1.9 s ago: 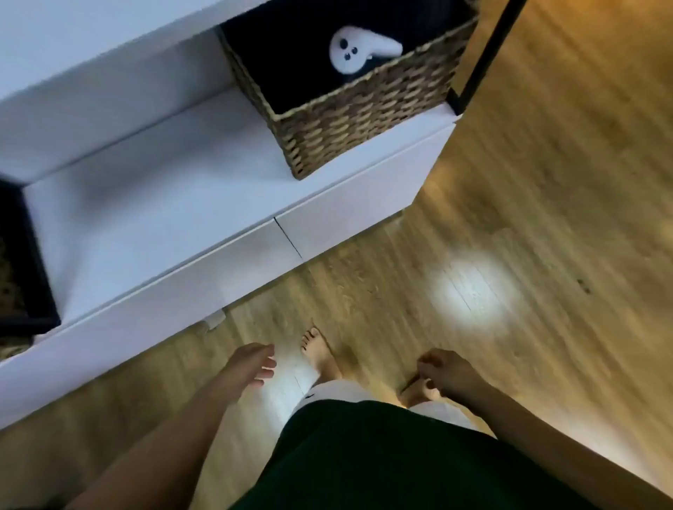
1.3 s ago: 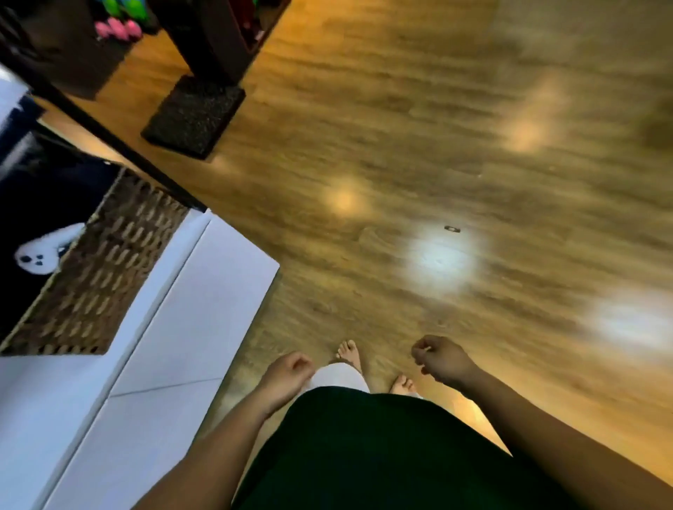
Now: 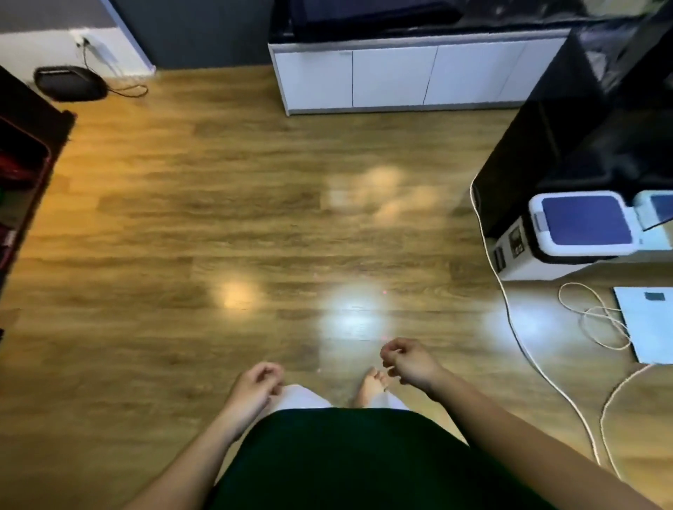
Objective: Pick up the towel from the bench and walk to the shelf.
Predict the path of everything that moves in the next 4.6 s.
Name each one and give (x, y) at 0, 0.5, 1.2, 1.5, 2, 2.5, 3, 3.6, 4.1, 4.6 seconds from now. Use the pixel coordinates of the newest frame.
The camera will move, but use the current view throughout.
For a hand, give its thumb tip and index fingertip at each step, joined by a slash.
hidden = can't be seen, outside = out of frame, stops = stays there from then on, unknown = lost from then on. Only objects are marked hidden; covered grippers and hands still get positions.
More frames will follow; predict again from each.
navy towel with white logo: (373, 11) (373, 11) (373, 11) (373, 11) (373, 11) (381, 2) (373, 4) outside outside (358, 28)
stack of folded navy towels: (373, 15) (373, 15) (373, 15) (373, 15) (373, 15) (381, 4) (373, 5) outside outside (357, 33)
left hand: (283, 366)/(287, 370) (347, 161)/(350, 162) (390, 12)/(395, 15) outside outside outside outside/(312, 4) outside outside (371, 24)/(369, 43)
right hand: (387, 347)/(386, 352) (426, 178)/(425, 182) (453, 22)/(452, 23) outside outside outside outside outside outside outside

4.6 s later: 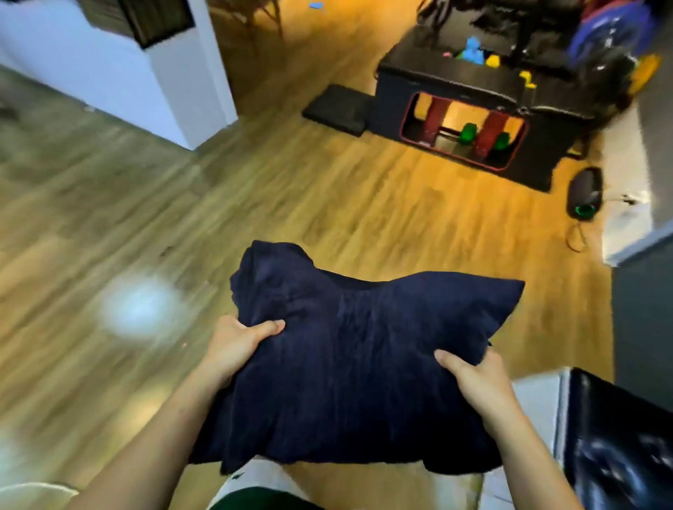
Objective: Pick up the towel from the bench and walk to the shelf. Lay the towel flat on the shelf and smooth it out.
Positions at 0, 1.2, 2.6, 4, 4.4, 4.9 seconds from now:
navy towel with white logo: (363, 368) (41, 114) outside outside outside (84, 2)
stack of folded navy towels: (363, 368) (34, 105) outside outside outside outside
left hand: (278, 322)/(267, 317) outside outside outside outside outside
right hand: (427, 346)/(437, 332) (61, 84)/(60, 78) outside outside outside (80, 9)/(95, 7)

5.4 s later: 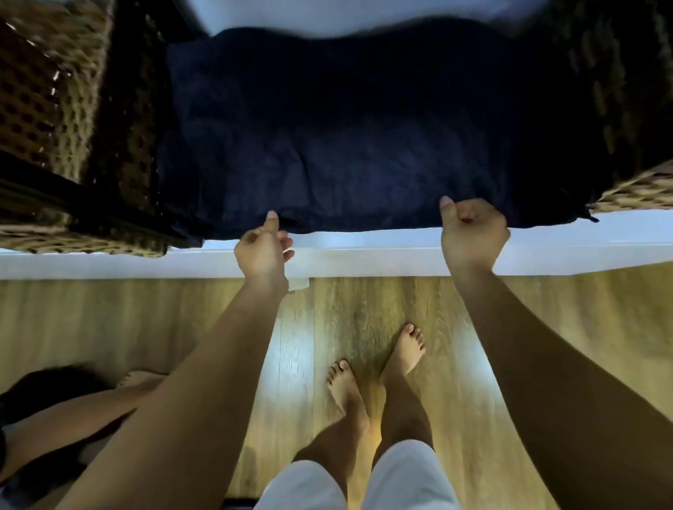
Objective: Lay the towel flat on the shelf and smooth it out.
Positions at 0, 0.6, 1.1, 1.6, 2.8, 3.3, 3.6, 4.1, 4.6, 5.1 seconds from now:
navy towel with white logo: (368, 131) (364, 127) (363, 124) (361, 125) (382, 175) (414, 171) (449, 130) outside outside outside
left hand: (273, 211)/(276, 228) (217, 187)/(224, 186) (177, 157)/(195, 155) (158, 150)/(183, 143) (168, 237)/(172, 231) unknown
right hand: (448, 196)/(450, 214) (486, 199)/(485, 207) (487, 191)/(484, 209) (405, 163)/(383, 175) (623, 178)/(610, 184) outside unknown

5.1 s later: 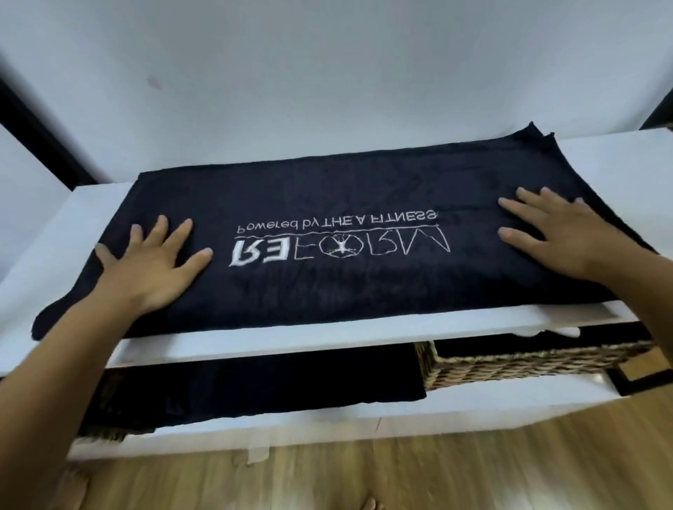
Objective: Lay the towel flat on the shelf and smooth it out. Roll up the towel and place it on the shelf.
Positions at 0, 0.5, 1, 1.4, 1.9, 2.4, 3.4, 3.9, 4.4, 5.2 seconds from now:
navy towel with white logo: (347, 237) (341, 242) (345, 252) (375, 242) (498, 248) (543, 240) (572, 228) (598, 211) (590, 223) (581, 232)
left hand: (208, 252)/(188, 224) (204, 253)/(176, 232) (356, 216)/(356, 185) (500, 196)/(508, 170) (606, 148)/(597, 150) (598, 120)/(590, 131) (641, 163)/(671, 166) (666, 151)/(670, 155) (612, 154)/(638, 153) (598, 162)/(625, 158)
right hand: (501, 229)/(504, 201) (490, 237)/(491, 207) (455, 181)/(461, 159) (527, 177)/(531, 157) (663, 221)/(649, 193) outside outside outside outside outside

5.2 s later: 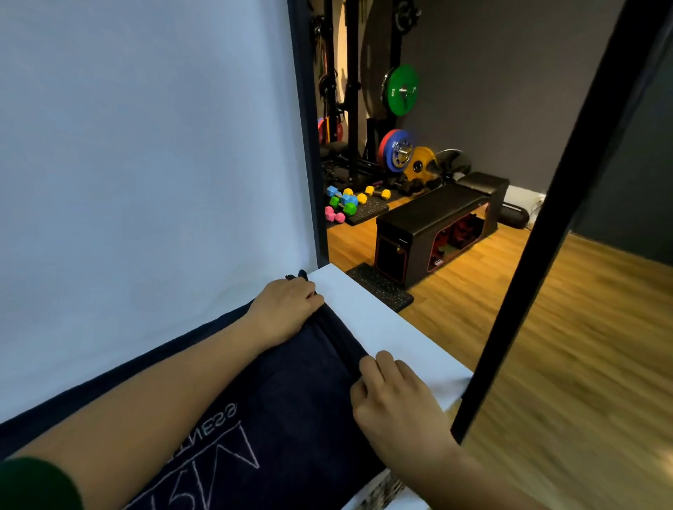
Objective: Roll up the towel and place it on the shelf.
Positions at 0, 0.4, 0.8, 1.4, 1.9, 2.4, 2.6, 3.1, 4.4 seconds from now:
navy towel with white logo: (258, 431) (246, 475) (160, 480) (182, 462) (182, 456) (168, 496) (163, 493) (146, 469) (133, 489)
left hand: (284, 317)/(298, 311) (319, 309)/(308, 332) (318, 312)/(306, 281) (313, 320)/(320, 310) (312, 318)/(304, 313) (328, 312)/(315, 318) (325, 308)/(314, 310) (307, 297)/(309, 294) (300, 305)/(290, 304)
right hand: (392, 382)/(385, 409) (384, 420)/(384, 431) (386, 477)/(397, 486) (394, 351)/(389, 352) (382, 423)/(395, 442) (386, 365)/(395, 351) (368, 392)/(390, 384) (365, 438)/(394, 422) (374, 395)/(388, 374)

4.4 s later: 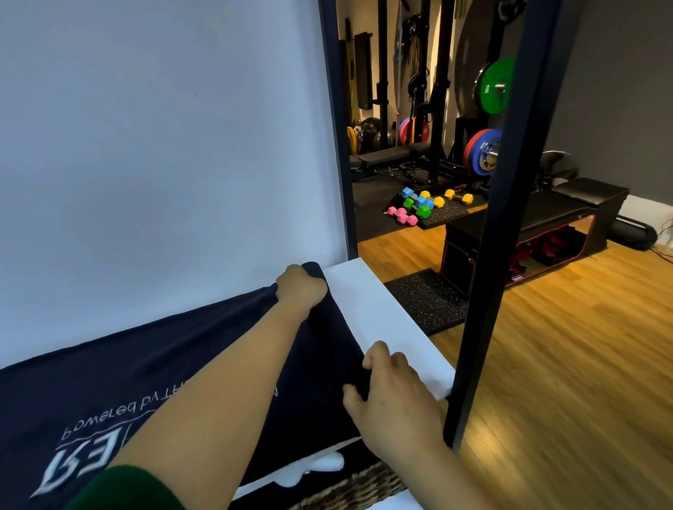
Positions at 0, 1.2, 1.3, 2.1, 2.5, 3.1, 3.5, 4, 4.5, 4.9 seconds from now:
navy towel with white logo: (158, 389) (150, 402) (150, 398) (136, 409) (146, 424) (171, 406) (166, 405) (233, 442) (230, 429) (176, 462)
left hand: (317, 288)/(308, 286) (312, 288)/(322, 285) (326, 285)/(319, 287) (291, 295)/(300, 288) (301, 297)/(292, 292) (335, 288)/(315, 285) (301, 301)/(298, 278) (324, 289)/(314, 290) (308, 295)/(305, 270) (272, 320)/(267, 292)
right hand: (345, 369)/(363, 354) (355, 412)/(354, 374) (342, 406)/(353, 371) (313, 424)/(313, 376) (315, 380)/(323, 333) (359, 416)/(348, 362) (305, 392)/(298, 340) (325, 384)/(322, 318) (308, 378)/(319, 323) (251, 407)/(276, 353)

